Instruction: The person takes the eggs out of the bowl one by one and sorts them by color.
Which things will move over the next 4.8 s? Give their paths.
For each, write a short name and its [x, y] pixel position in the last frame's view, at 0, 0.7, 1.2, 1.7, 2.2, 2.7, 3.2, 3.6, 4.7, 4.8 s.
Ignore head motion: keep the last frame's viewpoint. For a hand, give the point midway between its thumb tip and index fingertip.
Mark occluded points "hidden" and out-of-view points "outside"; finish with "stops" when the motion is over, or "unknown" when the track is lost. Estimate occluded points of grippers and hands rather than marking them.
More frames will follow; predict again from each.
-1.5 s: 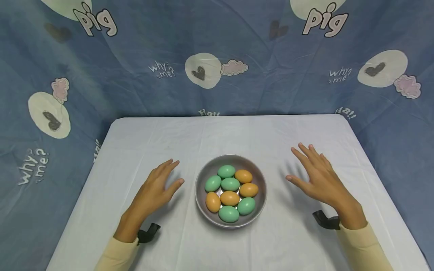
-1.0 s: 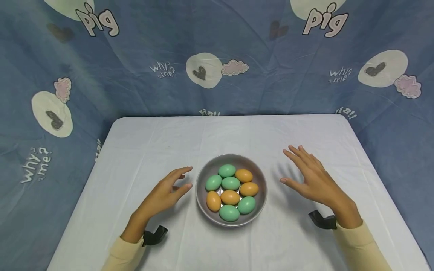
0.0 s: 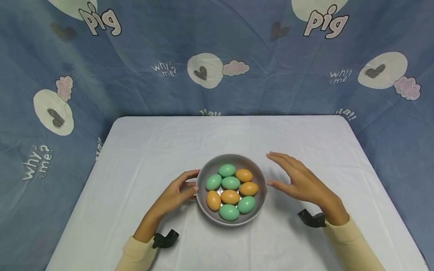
right hand: [261, 170] [246, 175] [236, 177] [229, 178] [226, 180] [223, 183] [223, 184] stops

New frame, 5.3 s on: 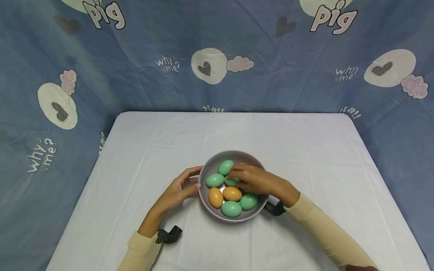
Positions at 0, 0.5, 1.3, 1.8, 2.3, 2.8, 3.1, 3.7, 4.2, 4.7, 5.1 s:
green egg: [233, 180] [233, 180] [233, 180] [234, 179] [237, 177] [240, 175] [244, 171] [263, 163] [290, 160] [299, 163] [299, 168]
right hand: [226, 184] [225, 184] [227, 183] [228, 182] [231, 179] [234, 177] [238, 173] [256, 165] [283, 161] [291, 164] [291, 168]

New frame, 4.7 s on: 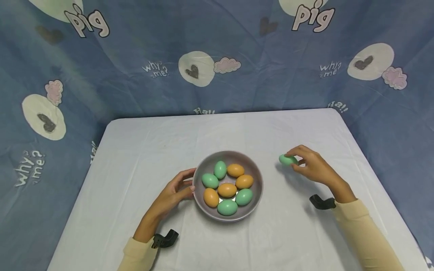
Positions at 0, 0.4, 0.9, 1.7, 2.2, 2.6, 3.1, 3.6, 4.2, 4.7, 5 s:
right hand: [282, 161] [282, 164] [282, 164] [285, 158] [269, 153] [245, 156] [220, 164] [207, 171] [200, 178] [198, 184] [198, 185]

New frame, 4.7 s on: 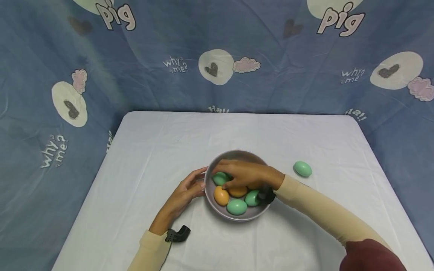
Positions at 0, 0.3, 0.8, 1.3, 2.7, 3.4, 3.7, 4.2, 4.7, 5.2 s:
green egg: [221, 178] [222, 179] [222, 180] [222, 181] [224, 180] [231, 172] [244, 163] [271, 151] [301, 150] [315, 151]
right hand: [211, 181] [211, 182] [212, 183] [212, 183] [214, 184] [220, 173] [234, 164] [261, 153] [288, 150] [302, 151]

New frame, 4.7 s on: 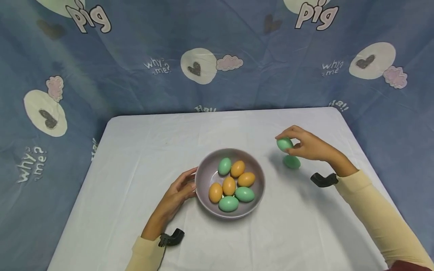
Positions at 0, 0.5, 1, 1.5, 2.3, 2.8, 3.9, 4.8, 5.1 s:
green egg: [285, 145] [299, 145] [303, 151] [302, 155] stops
right hand: [273, 145] [287, 145] [291, 150] [291, 153] [291, 152] [294, 148] [261, 143] [225, 152] [220, 157]

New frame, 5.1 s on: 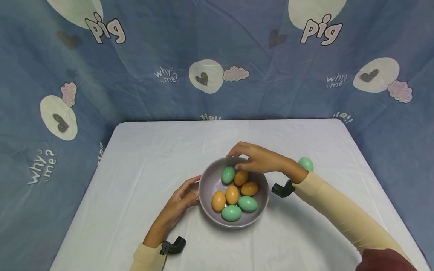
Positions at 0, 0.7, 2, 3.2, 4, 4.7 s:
green egg: [228, 175] [228, 175] [226, 181] [225, 183] [236, 172] [283, 154]
right hand: [226, 164] [219, 172] [215, 184] [213, 187] [226, 175] [271, 157]

